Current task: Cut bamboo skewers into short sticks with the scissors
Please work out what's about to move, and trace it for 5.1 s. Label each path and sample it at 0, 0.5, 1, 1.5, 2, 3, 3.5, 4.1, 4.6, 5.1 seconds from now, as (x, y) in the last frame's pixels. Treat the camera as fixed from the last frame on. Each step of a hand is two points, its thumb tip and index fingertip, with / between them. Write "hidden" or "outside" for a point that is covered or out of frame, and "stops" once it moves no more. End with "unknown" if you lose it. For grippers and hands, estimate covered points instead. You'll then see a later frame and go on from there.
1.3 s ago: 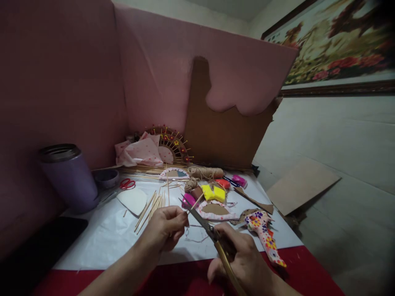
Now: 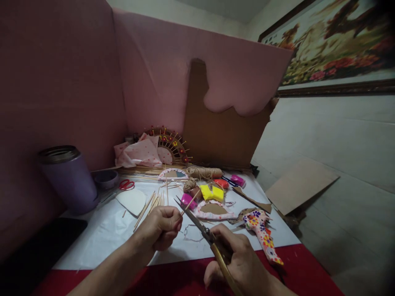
gold-handled scissors: (211, 241) (221, 241) (198, 236) stops
bamboo skewer: (184, 211) (167, 195) (185, 208) (192, 219) (192, 221) (194, 228) (161, 236) hidden hidden hidden
short cut bamboo stick: hidden hidden hidden hidden hidden hidden (207, 219) (227, 187) (229, 194) (230, 192)
left hand: (184, 221)/(173, 226) (173, 196)/(165, 205) (185, 208)/(183, 221) (189, 222)/(185, 231) (190, 222)/(186, 230) (196, 229)/(188, 243) (181, 203)/(179, 212) (152, 193)/(151, 201) (146, 206)/(148, 206) (148, 205)/(146, 203)
right hand: (204, 279)/(217, 254) (218, 256)/(218, 238) (205, 240)/(200, 232) (204, 215)/(199, 212) (204, 217)/(203, 224) (207, 222)/(210, 230) (213, 217)/(210, 221) (233, 192)/(229, 191) (236, 197)/(233, 194) (238, 196)/(234, 191)

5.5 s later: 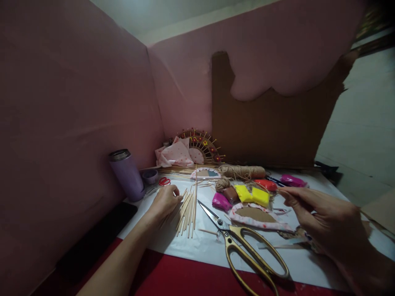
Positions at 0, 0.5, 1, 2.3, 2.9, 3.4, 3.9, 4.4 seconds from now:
left hand: (179, 197)/(179, 197) (183, 207)/(182, 205) (180, 205)/(181, 204) (179, 203)/(183, 202) (178, 203)/(184, 203) (183, 201)/(184, 202) (189, 202)/(184, 201) (192, 202)/(184, 201)

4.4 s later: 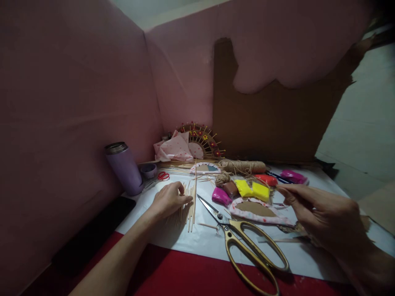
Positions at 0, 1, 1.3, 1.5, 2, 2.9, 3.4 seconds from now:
left hand: (191, 197)/(183, 196) (194, 201)/(187, 196) (180, 185)/(177, 187) (169, 186)/(167, 188) (168, 194)/(167, 196) (173, 193)/(180, 188) (169, 186)/(172, 186)

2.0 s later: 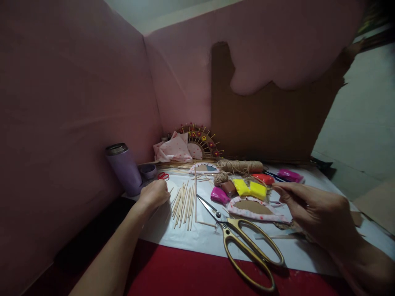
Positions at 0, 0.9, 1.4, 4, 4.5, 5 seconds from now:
purple tumbler: (124, 169) (124, 169) (124, 169) hidden hidden (144, 182)
left hand: (168, 194)/(167, 196) (173, 193)/(179, 188) (169, 186)/(172, 186) unknown
right hand: (281, 191)/(277, 186) (281, 190)/(276, 185) (280, 190)/(276, 185) (274, 188)/(268, 185) stops

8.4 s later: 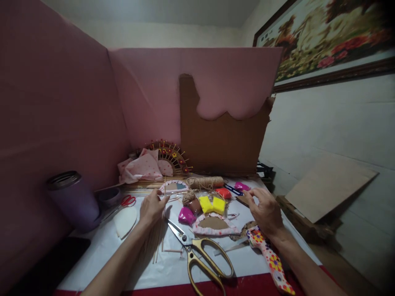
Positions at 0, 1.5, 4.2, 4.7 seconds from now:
small fabric-edged semicircle with blue patch: (174, 187) (174, 187) (177, 185) (173, 175)
long bamboo skewer: (164, 217) (168, 184) hidden hidden
left hand: (166, 195)/(163, 195) (160, 194)/(162, 194) (169, 180)/(167, 177) (169, 166)/(169, 165)
right hand: (246, 191)/(248, 198) (239, 197)/(243, 202) (236, 200)/(238, 207) (237, 197)/(239, 205)

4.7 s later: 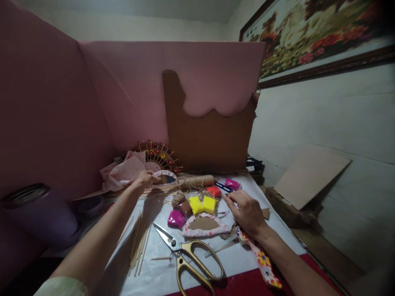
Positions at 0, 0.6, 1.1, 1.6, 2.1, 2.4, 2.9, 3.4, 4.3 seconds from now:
large fabric-edged cardboard semicircle: (204, 225) (209, 226) (208, 223) (196, 222) (188, 240) (186, 241) (185, 237) (189, 232) (184, 247)
small fabric-edged semicircle with blue patch: (163, 178) (161, 187) stops
left hand: (157, 168)/(157, 167) (193, 218)/(190, 217) (200, 228)/(195, 222) (191, 229)/(190, 216) (185, 237)/(188, 242) (183, 240)/(182, 243) (165, 225)/(180, 236) (171, 233)/(177, 244) (174, 237)/(181, 239)
right hand: (227, 197)/(229, 205) (238, 187)/(240, 194) (240, 186)/(241, 194) (228, 207)/(219, 223) (209, 222)/(212, 241) (215, 220)/(209, 243) (207, 224)/(215, 236) (210, 220)/(217, 231) (207, 231)/(213, 241)

